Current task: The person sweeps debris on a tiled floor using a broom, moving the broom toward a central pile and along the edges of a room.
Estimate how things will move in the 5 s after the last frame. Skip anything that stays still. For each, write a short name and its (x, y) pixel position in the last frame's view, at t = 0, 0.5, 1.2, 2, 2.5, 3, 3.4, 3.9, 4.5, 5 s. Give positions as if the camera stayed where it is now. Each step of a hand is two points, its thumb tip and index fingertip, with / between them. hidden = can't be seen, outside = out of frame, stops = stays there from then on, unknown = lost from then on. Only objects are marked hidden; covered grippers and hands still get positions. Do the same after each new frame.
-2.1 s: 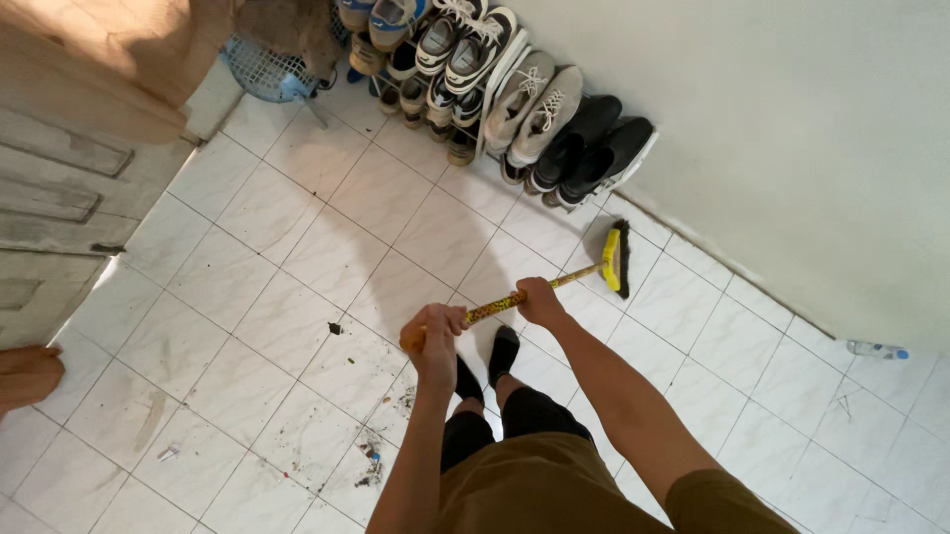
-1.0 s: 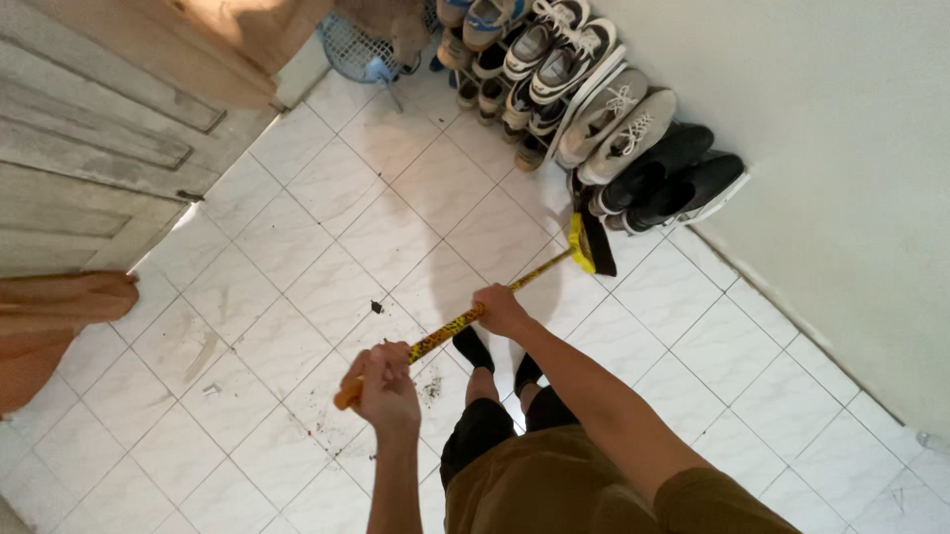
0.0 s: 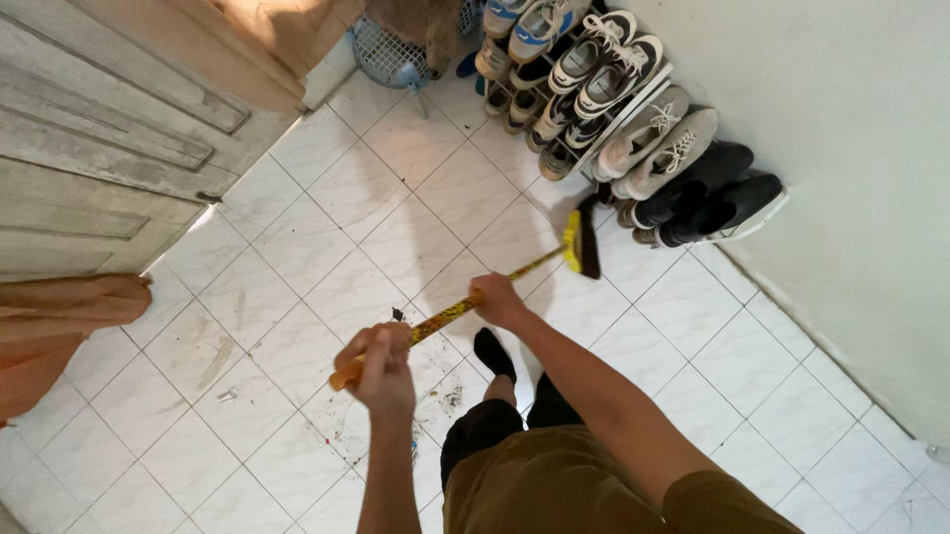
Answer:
yellow broom with leopard-print handle: (469, 303) (372, 299) (435, 280) (475, 270) (366, 238) (392, 243) (304, 229) (326, 229) (391, 201) (318, 189)
left hand: (388, 331)/(380, 369) (180, 372)/(207, 417) (354, 307)/(340, 347) (374, 290)/(369, 319) (190, 285)/(215, 324) (282, 283)/(279, 313) (124, 301)/(141, 332) (220, 279)/(217, 311) (300, 236)/(302, 252) (158, 258)/(178, 288)
right hand: (476, 298)/(477, 300) (378, 296)/(383, 298) (430, 275)/(437, 283) (477, 274)/(484, 277) (377, 246)/(379, 249) (407, 256)/(408, 254) (328, 243)/(329, 243) (346, 244)/(347, 243) (413, 215)/(414, 213) (341, 218)/(345, 216)

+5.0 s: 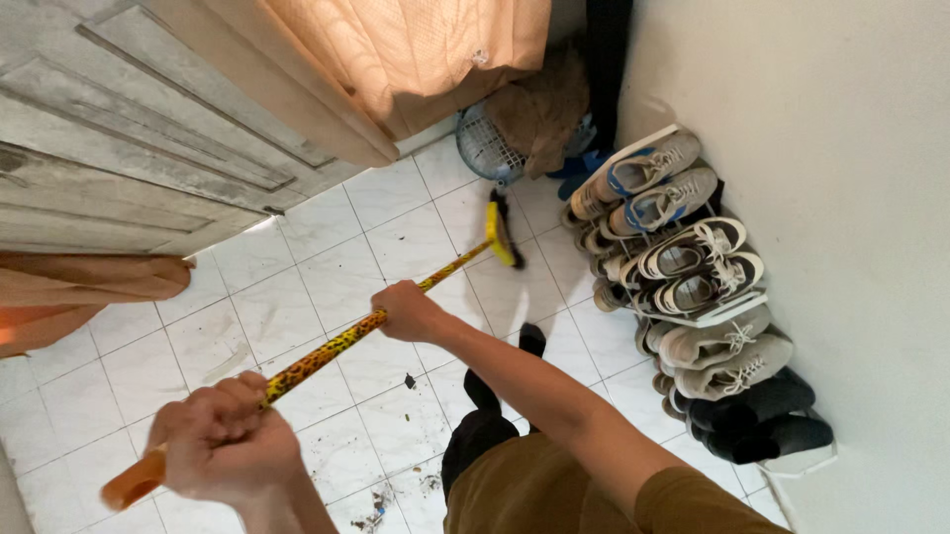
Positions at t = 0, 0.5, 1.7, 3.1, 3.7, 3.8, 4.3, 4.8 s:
yellow broom with leopard-print handle: (374, 319) (449, 290) (331, 316) (336, 278) (308, 258) (340, 244) (272, 255) (369, 224)
left hand: (205, 414)/(212, 453) (356, 347)/(356, 376) (158, 408)/(168, 443) (201, 349)/(197, 377) (131, 338)/(139, 369) (201, 298)/(198, 323) (118, 329)/(114, 359) (280, 262)/(271, 284)
right hand: (381, 321)/(386, 320) (454, 293)/(457, 293) (347, 321)/(347, 317) (360, 283)/(361, 281) (336, 271)/(338, 270) (366, 255)/(365, 256) (306, 272)/(305, 271) (396, 233)/(393, 233)

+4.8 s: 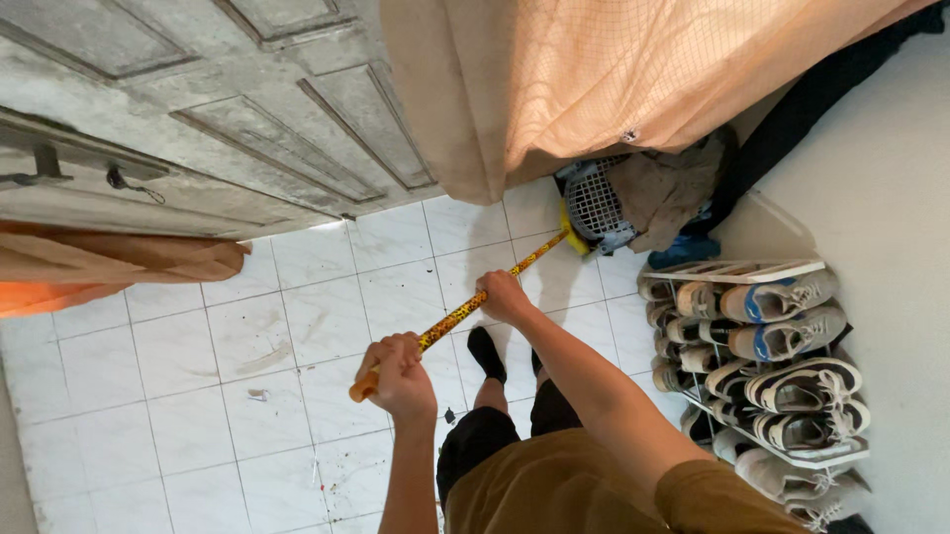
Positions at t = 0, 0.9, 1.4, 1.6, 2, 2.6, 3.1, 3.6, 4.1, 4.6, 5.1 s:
yellow broom with leopard-print handle: (477, 300) (431, 304) (355, 312) (427, 300) (330, 336) (446, 310) (331, 366) (487, 374) (441, 438) (526, 406) (456, 444)
left hand: (401, 349)/(392, 376) (332, 357)/(334, 388) (175, 395)/(171, 428) (327, 344)/(314, 370) (228, 437)/(220, 484) (343, 338)/(331, 364) (181, 486)/(172, 531) (399, 403)/(385, 434) outside (433, 464)/(427, 492) outside
right hand: (485, 298)/(482, 296) (444, 302)/(444, 300) (373, 311)/(377, 313) (437, 299)/(442, 299) (340, 341)/(345, 337) (459, 313)/(460, 312) (347, 362)/(339, 360) (487, 364)/(488, 366) (420, 413)/(431, 413) (519, 387)/(523, 386) (433, 416)/(440, 416)

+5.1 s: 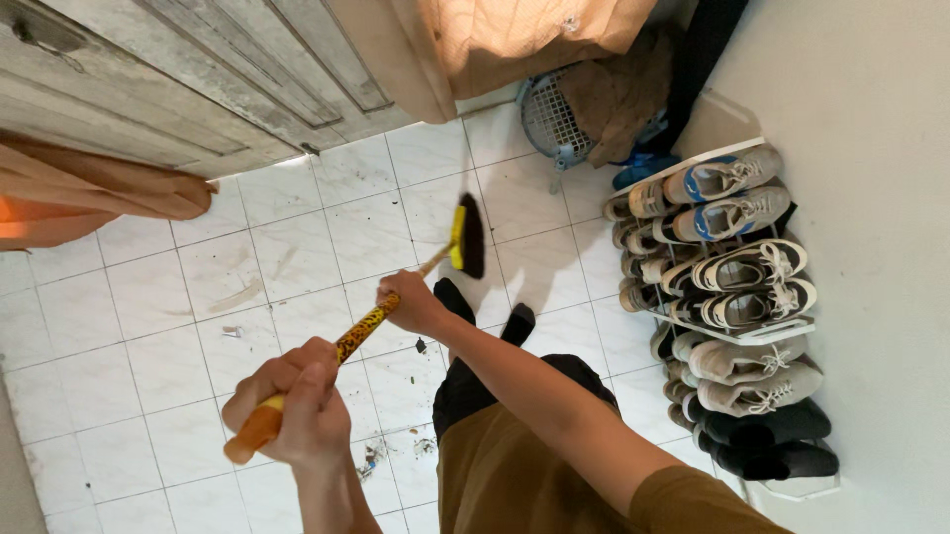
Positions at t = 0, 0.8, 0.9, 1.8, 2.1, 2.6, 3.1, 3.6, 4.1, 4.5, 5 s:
yellow broom with leopard-print handle: (386, 306) (472, 307) (447, 310) (471, 334) (397, 348) (415, 351) (398, 373) (408, 384) (462, 396) (406, 421) (480, 410)
left hand: (307, 370)/(294, 410) (381, 329)/(369, 362) (359, 351)/(347, 392) (385, 350)/(371, 385) (337, 420)/(309, 460) (256, 371)/(258, 406) (299, 445)/(285, 492) (206, 465)/(216, 507) (371, 462)/(353, 505) outside (398, 421)/(383, 456)
right hand: (380, 305)/(386, 304) (472, 304)/(477, 304) (446, 305)/(447, 306) (478, 326)/(478, 325) (400, 328)/(407, 334) (427, 338)/(427, 340) (398, 359)/(402, 356) (412, 364)/(417, 366) (455, 372)/(458, 375) (390, 385)/(399, 392) (479, 390)/(482, 394)

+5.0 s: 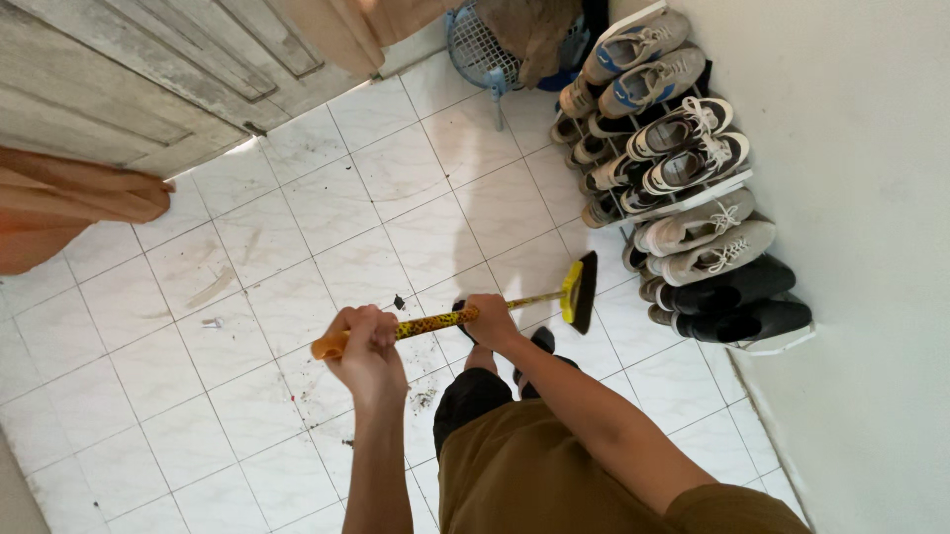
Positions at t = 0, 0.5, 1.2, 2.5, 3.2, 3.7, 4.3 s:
yellow broom with leopard-print handle: (463, 314) (370, 305) (385, 291) (373, 272) (332, 262) (421, 223) (330, 205)
left hand: (371, 310)/(362, 343) (223, 400)/(227, 433) (320, 345)/(300, 394) (215, 352)/(223, 394) (228, 308)/(223, 357) (314, 240)/(304, 272) (274, 224)/(271, 258)
right hand: (466, 313)/(470, 316) (365, 299)/(372, 302) (376, 291)/(384, 294) (371, 271)/(378, 273) (340, 265)/(343, 266) (434, 231)/(434, 229) (336, 226)/(346, 223)

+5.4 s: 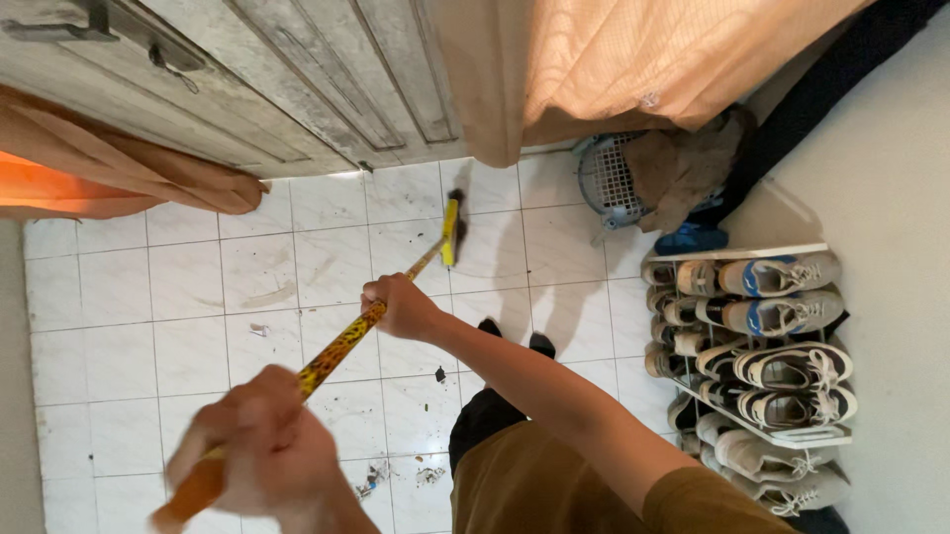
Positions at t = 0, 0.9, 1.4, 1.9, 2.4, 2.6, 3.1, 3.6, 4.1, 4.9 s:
yellow broom with leopard-print handle: (373, 313) (362, 294) (458, 255) (325, 283) (401, 275) (348, 290) (334, 292) (287, 350) (426, 316) (371, 400)
left hand: (248, 403)/(250, 446) (243, 356)/(237, 405) (355, 277)/(348, 309) (169, 373)/(188, 421) (280, 330)/(277, 364) (241, 372)/(235, 411) (199, 381)/(205, 408) (162, 493)/(181, 522) (319, 344)/(324, 378) outside
right hand: (370, 314)/(377, 313) (364, 297)/(369, 297) (471, 259)/(471, 259) (329, 297)/(335, 293) (414, 283)/(414, 281) (358, 300)/(362, 298) (364, 293)/(366, 291) (320, 348)/(319, 347) (452, 310)/(455, 310) (395, 380)/(396, 378)

